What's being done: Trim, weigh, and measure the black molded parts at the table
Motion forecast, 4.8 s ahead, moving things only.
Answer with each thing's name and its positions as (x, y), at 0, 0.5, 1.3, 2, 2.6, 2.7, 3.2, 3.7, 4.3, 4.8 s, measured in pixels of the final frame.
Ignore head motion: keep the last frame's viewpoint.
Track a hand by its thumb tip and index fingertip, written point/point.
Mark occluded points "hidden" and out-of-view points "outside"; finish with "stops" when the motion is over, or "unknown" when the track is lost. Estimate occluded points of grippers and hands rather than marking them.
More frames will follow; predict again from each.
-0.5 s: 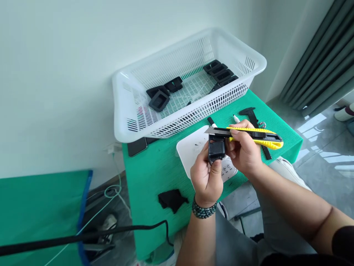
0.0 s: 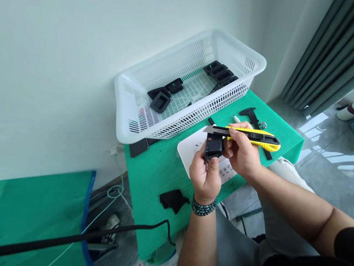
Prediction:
right hand: (229, 127)/(233, 128) (230, 129)/(234, 131) (229, 131)/(233, 133) (229, 131)/(233, 133) (233, 128)/(234, 129) (232, 126)/(234, 129) (230, 131)/(232, 133) (228, 131)/(230, 133) (227, 133)/(230, 134) (226, 135)/(230, 136)

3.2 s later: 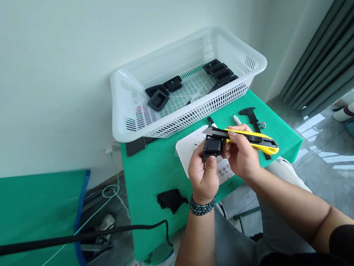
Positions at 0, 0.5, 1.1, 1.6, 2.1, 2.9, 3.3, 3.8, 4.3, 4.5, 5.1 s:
black molded plastic part: (213, 146) (209, 142) (212, 144) (212, 142) (208, 139) (211, 142) (210, 143) (210, 143) (210, 142) (210, 142) (201, 142)
yellow utility knife: (242, 138) (243, 138) (241, 139) (240, 140) (233, 153) (241, 140) (239, 141) (238, 143) (237, 144) stops
left hand: (213, 156)/(213, 144) (209, 153)/(210, 144) (211, 155)/(213, 141) (210, 156)/(215, 143) (211, 149)/(212, 150) (210, 152)/(212, 141) (209, 153)/(212, 141) (208, 153)/(211, 142) (209, 154)/(214, 147) (209, 154)/(214, 148) (192, 152)/(201, 145)
right hand: (231, 130)/(232, 132) (229, 131)/(231, 132) (228, 132)/(231, 133) (227, 134)/(230, 136) (216, 147)/(218, 149) (228, 131)/(229, 133) (227, 135)/(228, 135) (224, 135)/(227, 137) (224, 137)/(227, 139) (225, 136)/(227, 139) (223, 139)/(224, 139)

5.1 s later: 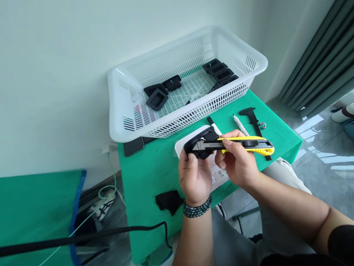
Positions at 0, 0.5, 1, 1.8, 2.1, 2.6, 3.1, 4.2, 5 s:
black molded plastic part: (201, 143) (198, 156) (200, 160) (208, 157) (208, 160) (204, 161) (209, 152) (210, 149) (233, 134)
yellow utility knife: (235, 145) (243, 139) (240, 140) (236, 142) (235, 148) (233, 148) (238, 141) (235, 143) (259, 122)
left hand: (192, 152)/(201, 146) (174, 156)/(192, 148) (175, 156)/(190, 150) (179, 149)/(189, 144) (179, 160)/(194, 151) (190, 152)/(200, 154) (189, 152)/(186, 143) (213, 151)/(206, 140) (191, 177)/(172, 161)
right hand: (224, 139)/(224, 140) (231, 132)/(231, 132) (230, 133)/(229, 134) (223, 138)/(223, 137) (215, 148)/(216, 144) (211, 148)/(213, 145) (223, 137)/(225, 136) (220, 138)/(221, 137) (246, 112)/(248, 115)

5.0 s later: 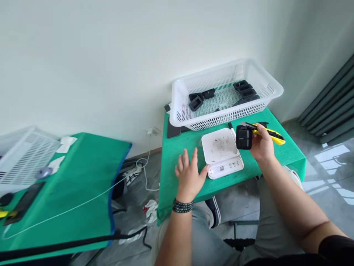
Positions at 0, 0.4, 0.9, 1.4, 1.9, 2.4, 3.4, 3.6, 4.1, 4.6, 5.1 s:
black molded plastic part: (244, 137) (241, 139) (248, 139) (250, 139) (253, 138) (259, 138) (265, 137) (265, 137) (245, 150) (244, 148) (246, 145)
yellow utility knife: (266, 133) (262, 133) (269, 133) (272, 133) (274, 131) (280, 130) (285, 131) (286, 130) (263, 139) (262, 137) (266, 135)
white digital scale: (222, 153) (222, 153) (222, 153) (222, 153) (222, 153) (222, 153) (222, 153) (222, 153) (221, 146) (226, 143) (226, 143)
white marker with black cap: (232, 132) (232, 132) (232, 132) (232, 132) (232, 132) (232, 132) (232, 132) (232, 132) (236, 129) (248, 123) (248, 123)
left hand: (206, 164)/(196, 149) (225, 162)/(216, 144) (199, 153)/(194, 139) (206, 146)/(195, 131) (211, 137)/(201, 128) (208, 141)/(196, 134) (200, 154)/(191, 143) (218, 173)/(204, 143) (218, 168)/(204, 138) (217, 160)/(201, 139) (252, 199)/(249, 173)
right hand: (257, 124)/(258, 126) (252, 126)/(254, 127) (260, 125)/(260, 126) (263, 125)/(263, 126) (266, 124)/(266, 124) (273, 124)/(272, 124) (279, 123)/(278, 123) (279, 123)/(278, 124) (251, 134)/(254, 135) (249, 132)/(251, 132) (253, 130)/(255, 130)

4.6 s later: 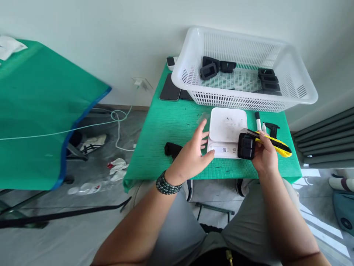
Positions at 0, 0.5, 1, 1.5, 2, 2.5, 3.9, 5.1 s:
black molded plastic part: (246, 146) (251, 145) (250, 145) (249, 143) (252, 141) (257, 143) (254, 143) (252, 140)
yellow utility knife: (272, 143) (277, 143) (276, 142) (275, 141) (278, 141) (284, 143) (279, 142) (278, 140)
black cloth scrap: (173, 150) (173, 150) (174, 139) (171, 127) stops
left hand: (213, 149)/(203, 118) (233, 201)/(240, 174) (196, 170)/(201, 146) (196, 166)/(201, 145) (216, 201)/(224, 174) (201, 191)/(208, 168) (212, 163)/(211, 165) (214, 148)/(213, 153)
right hand: (260, 132)/(261, 133) (266, 131)/(267, 132) (266, 130)/(266, 132) (265, 130)/(263, 131) (268, 128)/(268, 129) (276, 131)/(274, 132) (270, 130)/(270, 130) (268, 128)/(269, 129)

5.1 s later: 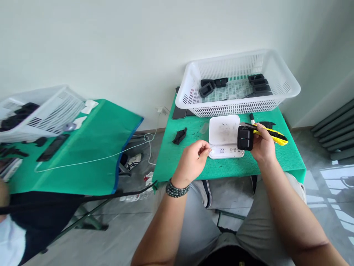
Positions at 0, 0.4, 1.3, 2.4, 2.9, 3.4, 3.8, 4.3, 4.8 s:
small clear plastic piece: (204, 128) (204, 128) (204, 128) (204, 128) (204, 128) (204, 128) (205, 127) (197, 113) (194, 106)
left hand: (210, 149)/(209, 152) (219, 167)/(220, 169) (205, 93)/(202, 88) (194, 135)/(197, 137) (195, 134)/(197, 137) (191, 104)/(195, 101) (204, 126)/(202, 124) (202, 115)/(200, 115) (193, 104)/(194, 102)
right hand: (257, 124)/(259, 125) (257, 125)/(259, 126) (256, 125)/(258, 126) (256, 126)/(256, 126) (260, 127)/(260, 126) (256, 125)/(257, 125) (257, 125)/(257, 126) (263, 126)/(263, 126) (265, 127)/(264, 127)

